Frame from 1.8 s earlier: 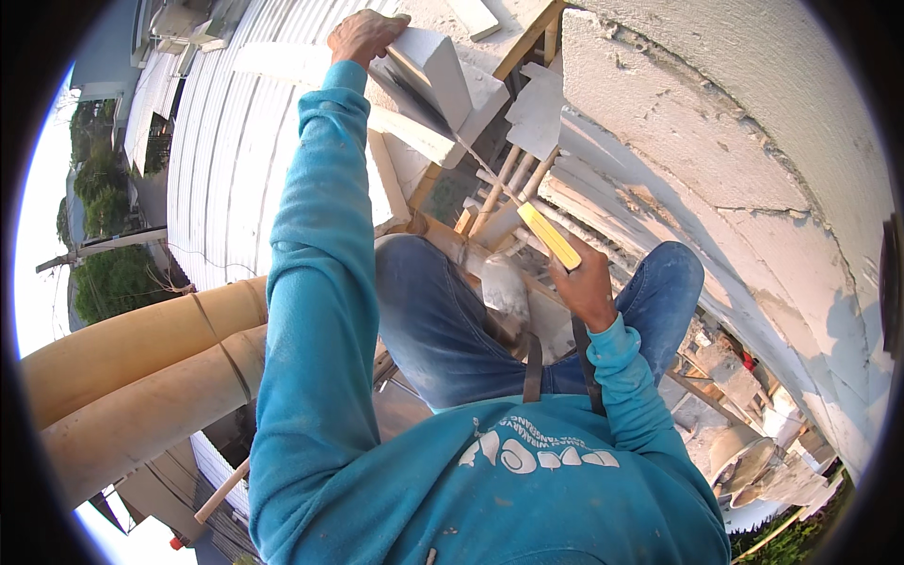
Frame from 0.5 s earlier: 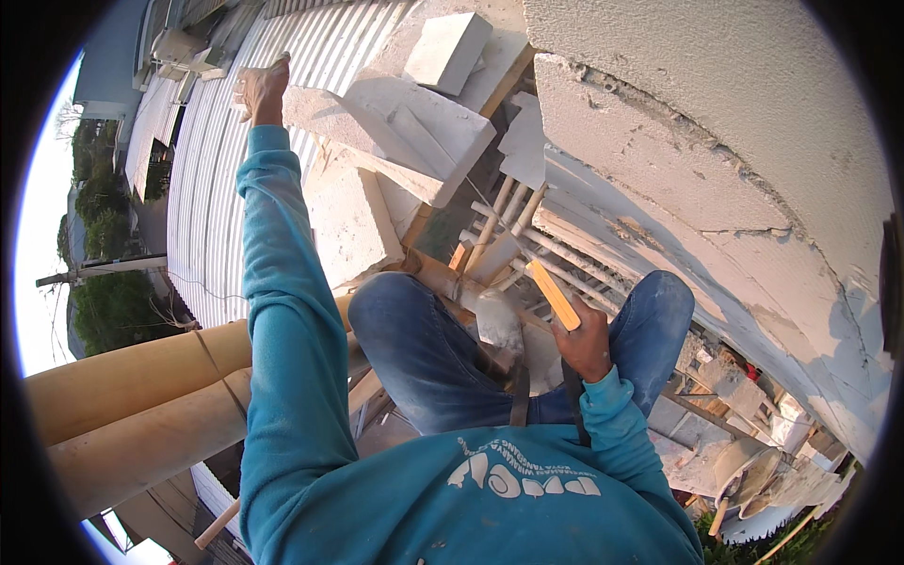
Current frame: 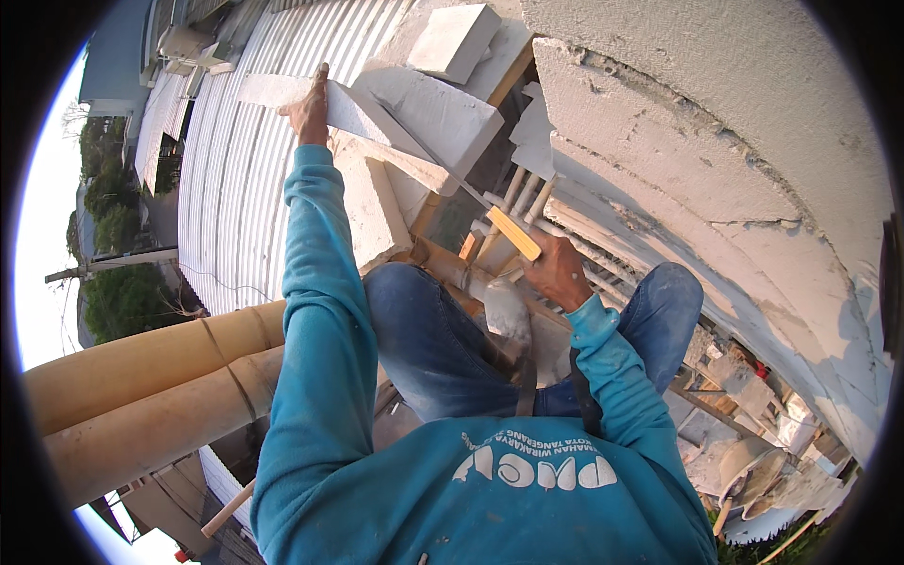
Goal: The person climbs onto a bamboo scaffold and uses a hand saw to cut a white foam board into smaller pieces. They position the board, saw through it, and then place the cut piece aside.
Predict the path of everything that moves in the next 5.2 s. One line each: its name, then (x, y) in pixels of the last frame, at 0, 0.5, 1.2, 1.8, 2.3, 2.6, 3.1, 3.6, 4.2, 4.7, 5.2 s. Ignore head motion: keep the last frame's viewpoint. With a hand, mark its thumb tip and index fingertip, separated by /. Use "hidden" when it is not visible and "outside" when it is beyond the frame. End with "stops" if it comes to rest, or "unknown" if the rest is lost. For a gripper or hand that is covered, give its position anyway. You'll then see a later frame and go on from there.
hand saw with yellow handle: (459, 184) (457, 180) (448, 181) (451, 172) (455, 99) (444, 102) (439, 108) stops
large white angled block: (353, 124) (375, 140) (356, 142) (325, 150) (266, 160) (241, 163) (246, 159) (248, 173) (249, 149) (297, 185) (338, 307)
left hand: (323, 77)/(275, 121) (295, 116)/(274, 135) (296, 124)/(278, 141) (300, 113)/(272, 141) (326, 80)/(277, 121) (333, 75)/(284, 120) (333, 77)/(284, 123) (333, 70)/(287, 114) (316, 105)/(280, 147) (315, 171)/(316, 205) (320, 247)/(330, 259)
right hand: (522, 261)/(523, 237) (522, 247)/(522, 225) (515, 272)/(514, 238) (503, 234)/(500, 208) (492, 174)/(498, 151) (487, 183)/(467, 141) (506, 195)/(492, 156) (561, 222)/(549, 182) (585, 276)/(582, 233) (647, 369)/(647, 302) (716, 481)/(751, 375)

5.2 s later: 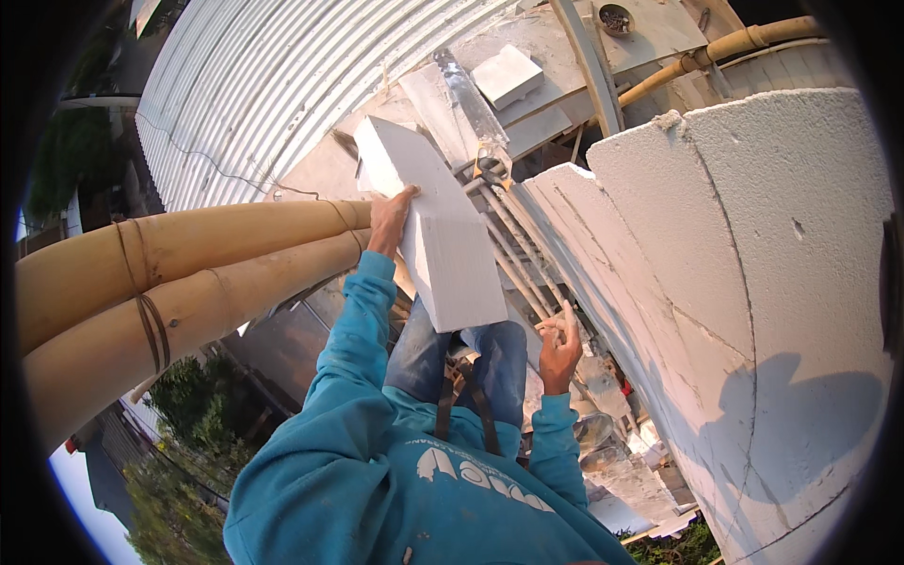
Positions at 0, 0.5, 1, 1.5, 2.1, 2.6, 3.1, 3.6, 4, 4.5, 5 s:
large white angled block: (435, 226) (434, 260) (466, 298) (488, 312) (487, 351) (537, 376) (558, 416) (530, 398) (551, 411) (543, 389) (545, 388)
left hand: (414, 188)/(400, 190) (427, 226)/(394, 211) (441, 235)/(431, 227) (460, 236)/(469, 236) (492, 272)/(495, 266) (523, 320)/(527, 294) (536, 377)/(551, 351) (528, 375)/(513, 343) (520, 389)/(520, 349) (539, 386)/(537, 347) (522, 377)/(519, 345)
right hand: (549, 326)/(567, 301) (535, 327)/(549, 291) (538, 330)/(541, 319) (525, 338)/(510, 327) (518, 347)/(513, 334) (515, 369)/(523, 359) (511, 435)/(518, 414) (551, 445)/(555, 443) (550, 385)/(547, 391) (523, 391)/(499, 388) (528, 395)/(514, 390)

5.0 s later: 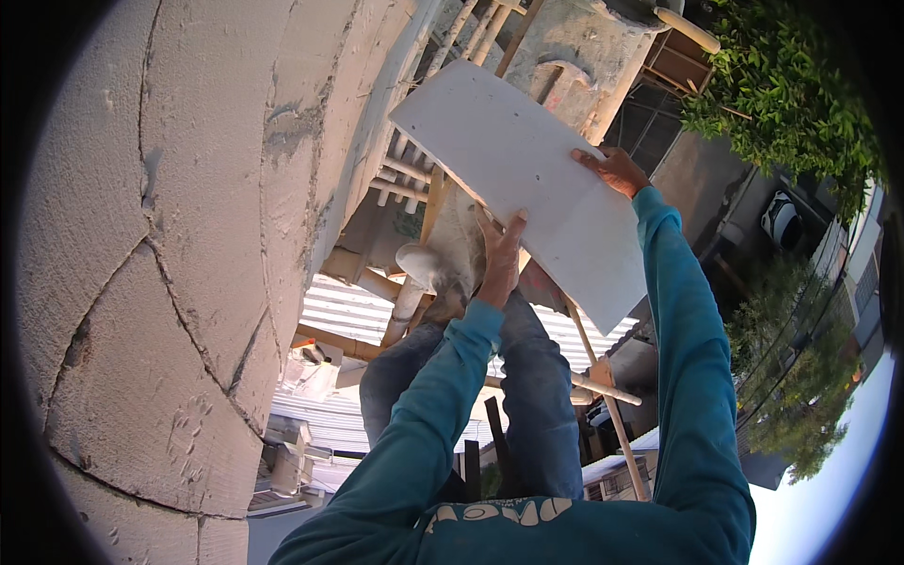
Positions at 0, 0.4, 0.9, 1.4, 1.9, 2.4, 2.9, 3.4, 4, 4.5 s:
large white angled block: (523, 184) (525, 148) stops
mortar bucket: (638, 8) (638, 8) (638, 8) (638, 8) (619, 47) (598, 51) (599, 83) (586, 102) (587, 108) (578, 98)
trowel with wooden handle: (664, 17) (664, 17) (664, 17) (664, 17) (664, 17) (627, 65) (673, 41) (676, 98) (602, 116) (653, 85)
left hand: (524, 215)/(484, 200) (546, 202)/(514, 181) (549, 203)/(531, 188) (539, 187)/(532, 190) (525, 69)/(514, 59) (574, 16)/outside (571, 51)/(554, 16) (570, 64)/(554, 28) (561, 69)/(550, 35) (559, 66)/(549, 35)
right hand: (572, 154)/(578, 160) (578, 150)/(588, 140) (576, 141)/(589, 131) (644, 18)/(637, 23) (593, 59)/(590, 57) (632, 87)/(650, 89) (680, 70)/(689, 59) (692, 152)/(704, 137) (614, 142)/(610, 139) (656, 129)/(670, 102)

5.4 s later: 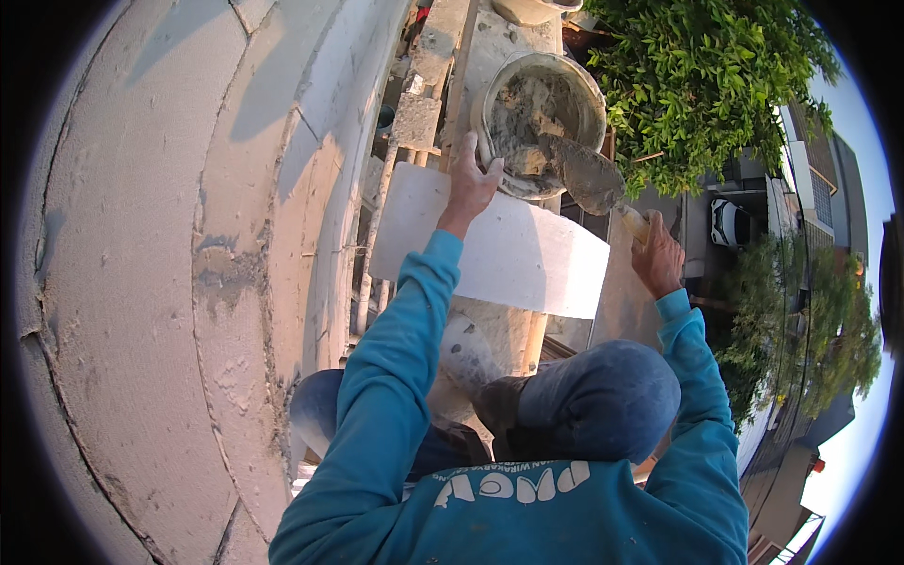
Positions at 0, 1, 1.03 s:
mortar bucket: (542, 126) (514, 98) (513, 98)
trowel with wooden handle: (607, 195) (569, 152) (568, 150)
left hand: (502, 160)/(472, 132) (494, 133)/(460, 117) (492, 132)/(455, 117)
right hand: (637, 238)/(647, 208) (560, 190)/(570, 174) (560, 186)/(571, 170)

